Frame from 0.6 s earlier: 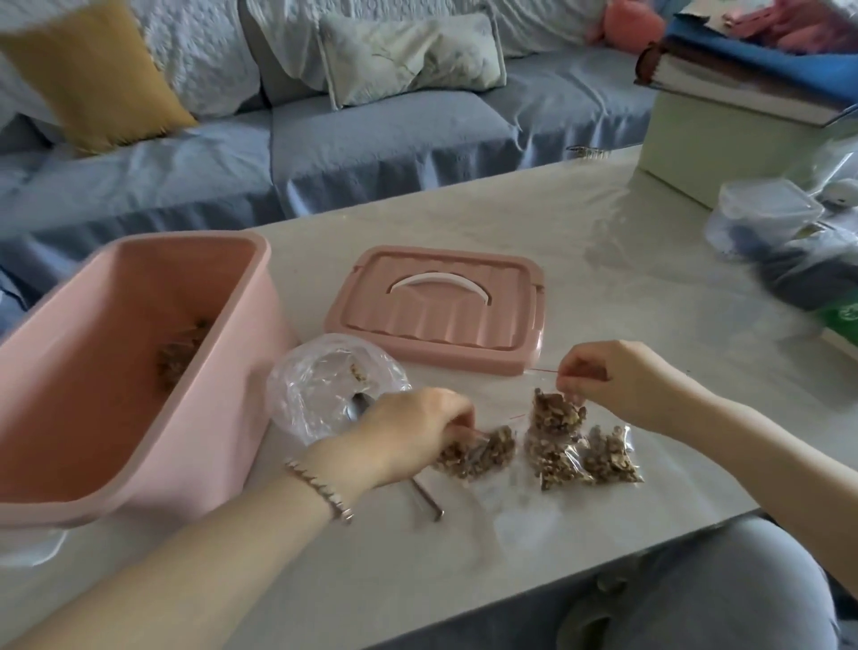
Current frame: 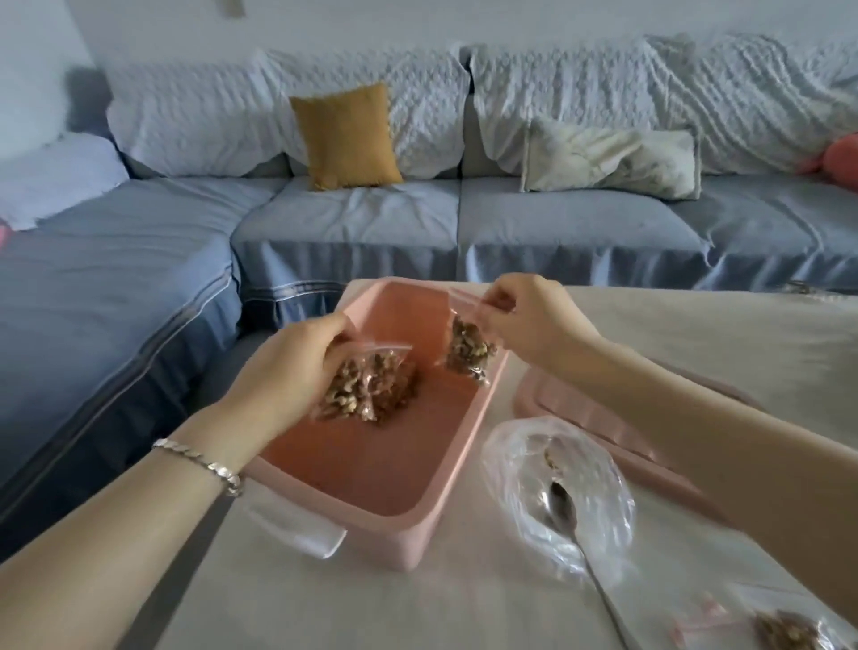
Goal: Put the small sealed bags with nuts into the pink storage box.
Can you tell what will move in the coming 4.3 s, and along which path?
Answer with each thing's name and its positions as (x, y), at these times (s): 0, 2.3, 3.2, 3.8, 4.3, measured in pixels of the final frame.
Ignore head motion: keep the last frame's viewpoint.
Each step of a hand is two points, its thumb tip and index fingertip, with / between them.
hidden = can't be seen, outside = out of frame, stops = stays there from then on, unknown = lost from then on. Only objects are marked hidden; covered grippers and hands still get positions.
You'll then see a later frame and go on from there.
small sealed bag of nuts: (359, 386) (345, 442) stops
small sealed bag of nuts: (468, 340) (358, 402) (368, 417) stops
small sealed bag of nuts: (788, 629) hidden (798, 647) (810, 605) outside
empty clear zip bag: (711, 633) (711, 633) (711, 633) (711, 633) outside
pink storage box: (389, 415) (382, 413) (431, 414) stops
left hand: (361, 339)/(361, 343) (269, 386)/(272, 380) (764, 595)/(753, 562) (824, 579)/(833, 592) (649, 526)/(643, 530)
right hand: (471, 305)/(483, 319) (376, 380)/(376, 387) (852, 621)/(836, 574) outside (744, 641)/(710, 611)

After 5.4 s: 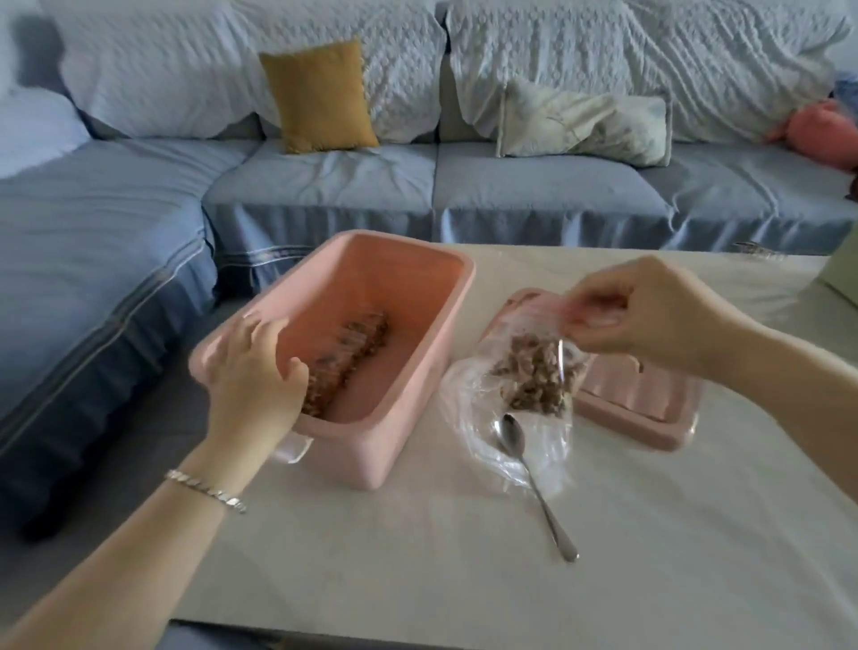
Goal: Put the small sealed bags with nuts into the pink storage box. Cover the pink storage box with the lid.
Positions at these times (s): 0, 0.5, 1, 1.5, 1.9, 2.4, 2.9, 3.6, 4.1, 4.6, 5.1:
small sealed bag of nuts: (528, 370) (295, 389) (314, 393) (302, 387) hidden hidden hidden hidden hidden hidden hidden
small sealed bag of nuts: (542, 381) (300, 395) (322, 400) (311, 393) hidden hidden hidden hidden hidden hidden hidden
pink storage box: (342, 355) (340, 351) (334, 348) (335, 348) (326, 344) (343, 340) (344, 335) (348, 366) (355, 367) stops
pink lid with white handle: (619, 379) (619, 379) (619, 379) (619, 379) (619, 379) (587, 354) (652, 260) (330, 280) (329, 295) stops
left hand: (289, 357)/(277, 319) (237, 381)/(190, 330) (228, 380)/(178, 330) (227, 376)/(208, 333) (387, 350)/(371, 335) (411, 384)/(388, 398) (371, 374)/(350, 386) (213, 310)/(195, 317) (209, 328)/(205, 337) (220, 332)/(178, 332) (213, 327)/(214, 341)
right hand: (553, 346)/(550, 333) (294, 370)/(309, 372) (302, 395)/(321, 403) (313, 407)/(323, 406) (546, 316)/(539, 320) (607, 414)/(612, 408) (671, 338)/(682, 328) (402, 302)/(391, 288) (434, 250)/(430, 257) (445, 258)/(466, 275) (449, 259)/(459, 274)

